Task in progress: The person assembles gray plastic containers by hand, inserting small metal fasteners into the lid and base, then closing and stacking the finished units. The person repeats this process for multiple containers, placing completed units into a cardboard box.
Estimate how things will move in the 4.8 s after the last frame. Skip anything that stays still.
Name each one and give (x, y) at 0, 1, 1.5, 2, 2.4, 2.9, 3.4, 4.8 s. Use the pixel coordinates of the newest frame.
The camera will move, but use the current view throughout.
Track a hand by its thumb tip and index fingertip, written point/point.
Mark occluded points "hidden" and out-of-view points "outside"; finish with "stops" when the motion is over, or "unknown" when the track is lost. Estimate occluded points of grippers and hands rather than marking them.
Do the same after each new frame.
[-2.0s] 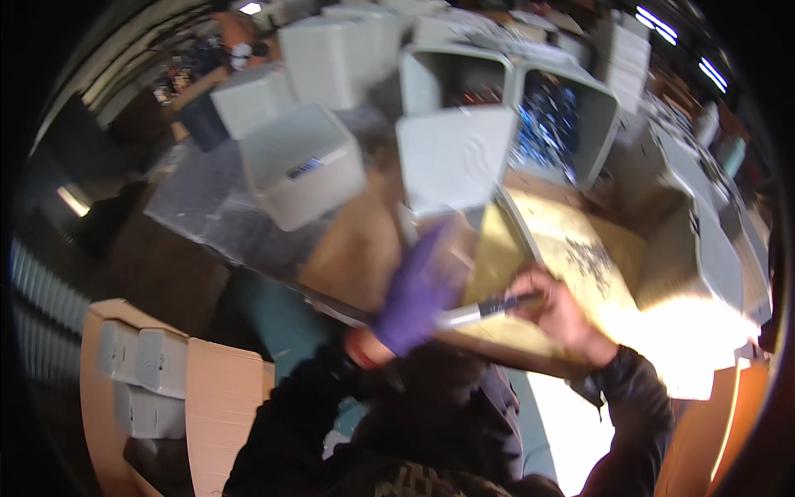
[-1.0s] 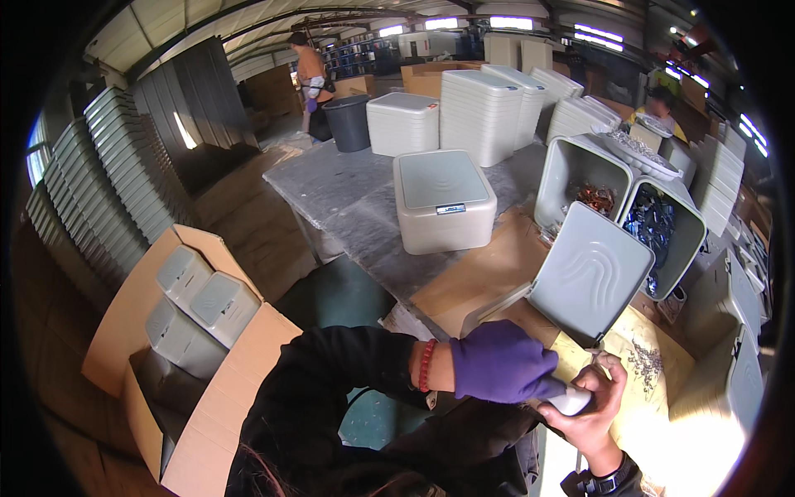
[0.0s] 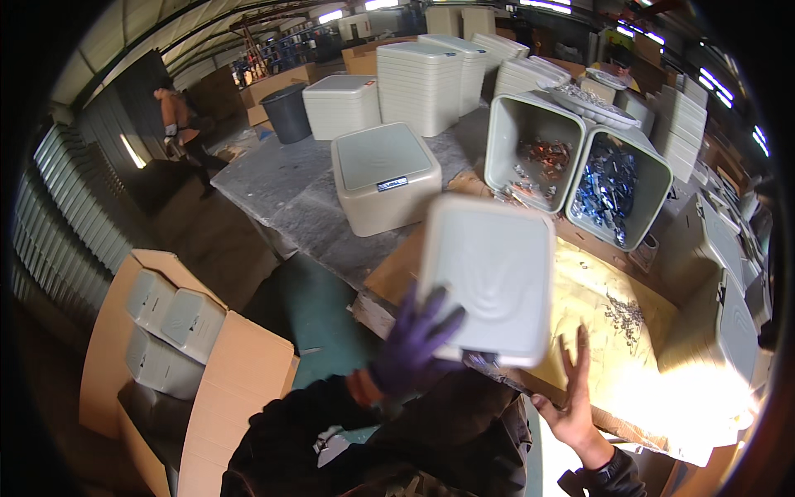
gray hinged lid with frame: (487, 281) (381, 151) stops
gray hinged lid with frame: (735, 326) (541, 389) (547, 279) stops
blue latch button: (479, 358) (391, 176) stops
left hand: (466, 361)/(466, 309) (502, 353)/(545, 284) (507, 261)/(502, 260) (508, 267)/(506, 253) (513, 272)/(511, 257) (511, 270)/(509, 258) (516, 284)/(514, 272) (512, 276)/(508, 271)
right hand: (536, 399)/(588, 330) (613, 349)/(623, 313) (606, 297)/(610, 292) (515, 315)/(505, 309) (504, 301)/(505, 294) (497, 300)/(501, 298) (515, 303)/(539, 284) (567, 267)/(568, 264)

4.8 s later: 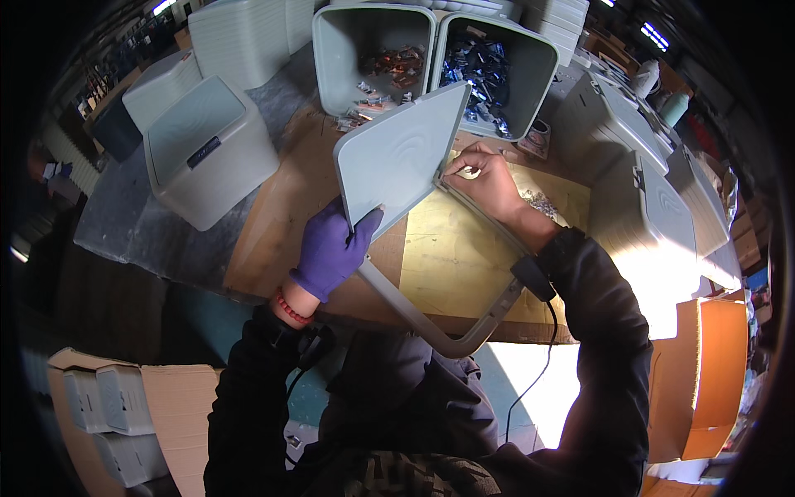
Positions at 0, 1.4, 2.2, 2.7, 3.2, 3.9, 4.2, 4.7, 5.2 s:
gray hinged lid with frame: (420, 205) (392, 182) (373, 191) (417, 212) (419, 204) (409, 210) (405, 238) (188, 115) (189, 121)
gray hinged lid with frame: (666, 211) (666, 211) (666, 211) (666, 211) (666, 211) (666, 211) (666, 211) (666, 211) (685, 212)
blue latch button: hidden hidden hidden hidden hidden (419, 298) (415, 305) (208, 145) (196, 144)
left hand: (380, 211)/(374, 205) (341, 173)/(329, 148) (447, 310)/(422, 251) (398, 316)/(368, 294) (435, 339)/(421, 290) (432, 182)/(406, 95) (417, 341)/(384, 266) (205, 181)/(180, 148) (201, 162)/(169, 128)
right hand: (448, 177)/(448, 173) (500, 117)/(499, 118) (440, 295)/(433, 255) (392, 352)/(432, 276) (441, 347)/(505, 261) (467, 309)/(519, 220) (494, 281)/(511, 225) (612, 245)/(656, 207) (702, 250)/(705, 242)

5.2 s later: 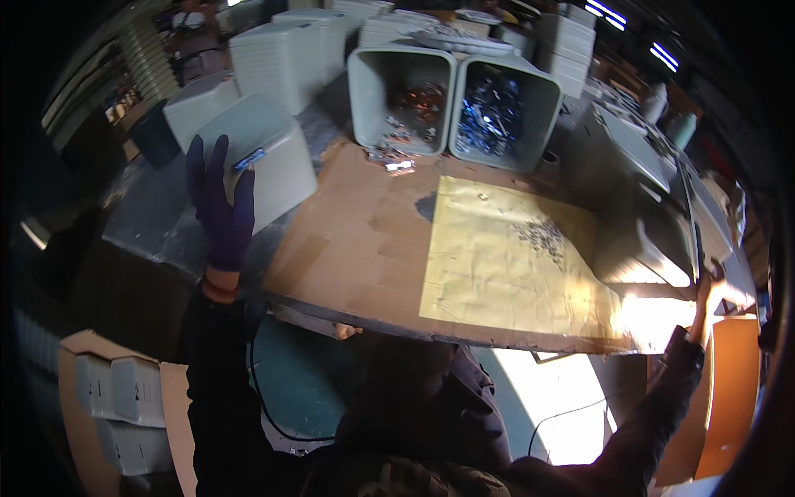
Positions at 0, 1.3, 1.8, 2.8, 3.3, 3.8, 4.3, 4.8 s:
gray hinged lid with frame: (691, 230) (437, 221) (440, 221) (431, 231) (434, 234) (435, 236) stops
left hand: (252, 175)/(227, 141) (397, 231)/(396, 227) (398, 232)/(397, 231) (389, 234)/(388, 228) (394, 238)/(391, 230) (397, 236)/(394, 232) stops
right hand: (707, 264)/(710, 257) (407, 253)/(408, 249) (403, 265)/(404, 259) (529, 222)/(530, 215) (504, 221)/(503, 212) (469, 215)/(468, 213) (466, 219)/(470, 215) (473, 221)/(474, 219)

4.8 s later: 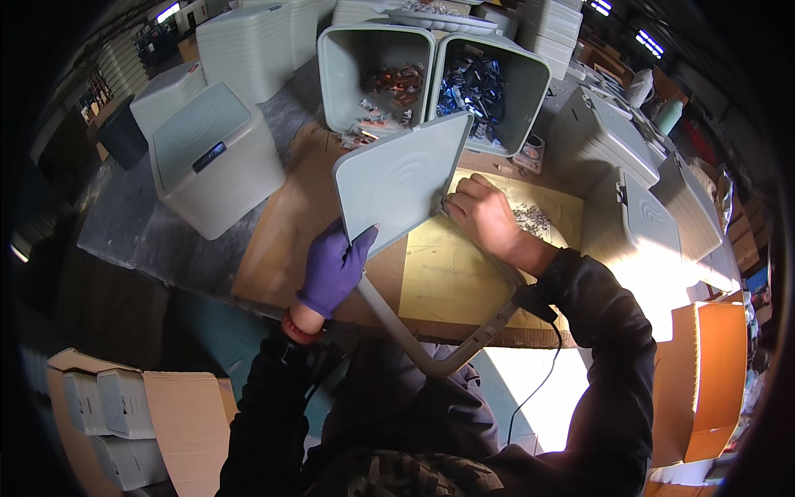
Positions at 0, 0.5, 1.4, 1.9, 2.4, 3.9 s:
gray hinged lid with frame: (420, 229) (420, 228) (421, 226) (385, 182) (385, 183) (396, 206)
blue latch button: hidden hidden hidden hidden (464, 135) (427, 272)
left hand: (375, 229)/(371, 221) (375, 228)/(371, 222) (379, 236)/(375, 229) (350, 173)/(347, 169) (346, 175)/(345, 170) (371, 240)/(363, 207)
right hand: (454, 210)/(455, 208) (455, 212)/(454, 208) (441, 204)/(463, 175) (468, 115)/(478, 106) (463, 143)/(468, 129) (449, 285)/(449, 260)

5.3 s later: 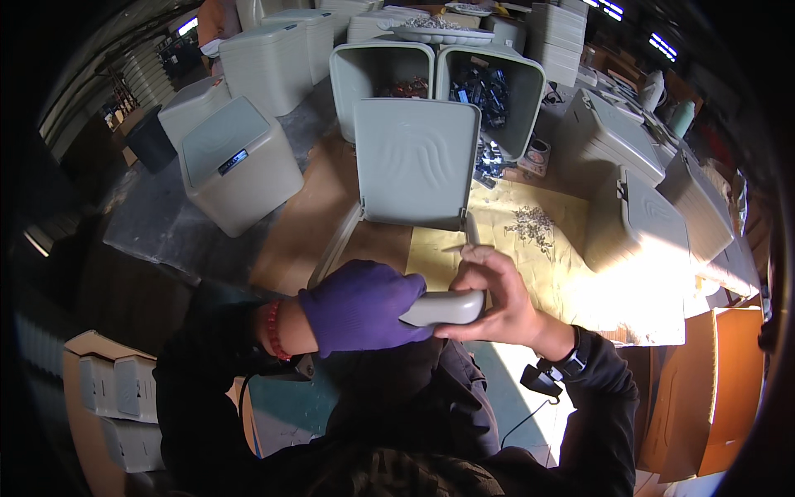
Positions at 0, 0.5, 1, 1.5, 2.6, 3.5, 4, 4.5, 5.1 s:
gray hinged lid with frame: (410, 214) (406, 210) (407, 239) (397, 248) (227, 130) stops
gray hinged lid with frame: (655, 217) (655, 217) (655, 217) (655, 217) (683, 210) (421, 218) (426, 217) (436, 214) (436, 214)
blue latch button: hidden (429, 304) (429, 304) (416, 312) (231, 151) stops
left hand: (430, 351)/(406, 296) (341, 200)/(337, 145) (401, 211)/(400, 161) (412, 340)/(390, 282) (222, 172)/(205, 140) (387, 209)/(384, 206) (375, 201)/(376, 201) (383, 205)/(385, 204) (384, 205)/(383, 210)
right hand: (439, 335)/(459, 251) (496, 287)/(509, 237) (465, 309)/(502, 226) (463, 319)/(480, 247) (702, 248)/(707, 240) (515, 224)/(515, 217) (405, 241)/(403, 235) (388, 236)/(389, 233) (393, 245)/(396, 241)

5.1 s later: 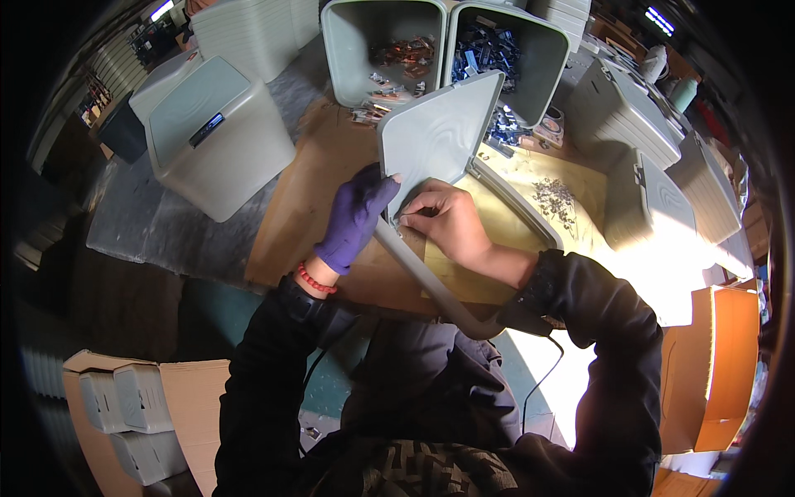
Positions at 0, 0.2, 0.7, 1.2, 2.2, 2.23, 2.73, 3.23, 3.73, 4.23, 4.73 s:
left hand: (397, 179)/(395, 183) (395, 180)/(394, 185) (393, 178)/(390, 185) (388, 174)/(388, 187) (391, 193)/(389, 187) (391, 193)/(389, 187) (397, 193)/(395, 188) (400, 196)/(395, 187) (402, 195)/(395, 186) (403, 193)/(396, 184) (409, 198)/(402, 193)
right hand: (406, 222)/(410, 218) (408, 223)/(406, 217) (405, 228)/(404, 220) (401, 229)/(403, 222) (539, 197)/(539, 190) (539, 195)/(539, 188) (488, 179)/(483, 174) (478, 171)/(477, 161) (477, 168)/(475, 162) (482, 172)/(479, 168) (468, 162)/(477, 150)

